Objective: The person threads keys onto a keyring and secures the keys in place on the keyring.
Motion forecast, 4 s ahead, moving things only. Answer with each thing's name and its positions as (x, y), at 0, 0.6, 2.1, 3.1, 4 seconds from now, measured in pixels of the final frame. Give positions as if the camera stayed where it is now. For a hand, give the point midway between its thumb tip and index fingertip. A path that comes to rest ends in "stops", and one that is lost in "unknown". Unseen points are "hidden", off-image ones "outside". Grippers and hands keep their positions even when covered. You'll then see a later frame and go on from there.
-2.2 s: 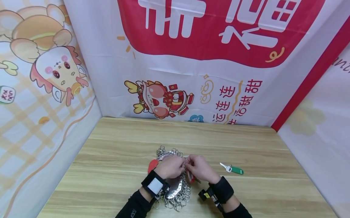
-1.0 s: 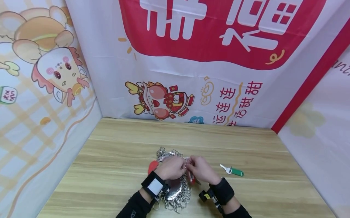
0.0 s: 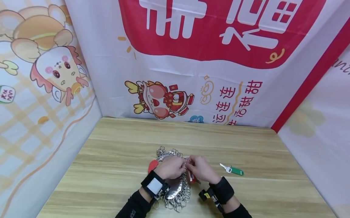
key with red tag: (191, 176) (191, 177) (201, 178) (198, 184) (198, 184)
key with green tag: (232, 170) (232, 170) (232, 170) (228, 167) (223, 161)
left hand: (181, 169) (181, 169) (174, 168) (179, 182) (184, 185)
right hand: (183, 165) (183, 166) (194, 176) (227, 165) (224, 157)

